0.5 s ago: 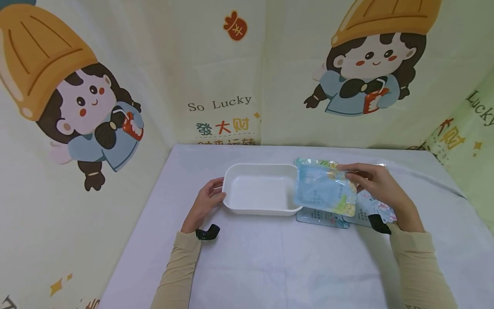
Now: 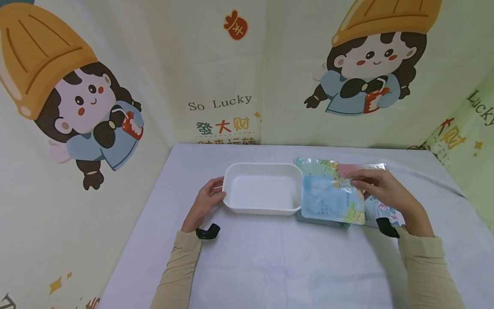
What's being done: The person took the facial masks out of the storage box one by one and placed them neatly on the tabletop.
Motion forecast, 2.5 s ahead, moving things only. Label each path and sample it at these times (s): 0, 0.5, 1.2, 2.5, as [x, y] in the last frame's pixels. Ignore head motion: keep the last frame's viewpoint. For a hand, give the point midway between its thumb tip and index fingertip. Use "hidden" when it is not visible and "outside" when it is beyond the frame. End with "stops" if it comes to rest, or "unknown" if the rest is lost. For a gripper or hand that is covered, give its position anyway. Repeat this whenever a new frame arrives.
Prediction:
light blue facial mask packet with yellow corner: [333, 200] [335, 211] [330, 225] [327, 245]
right hand: [353, 183] [353, 194] [347, 208] [342, 228]

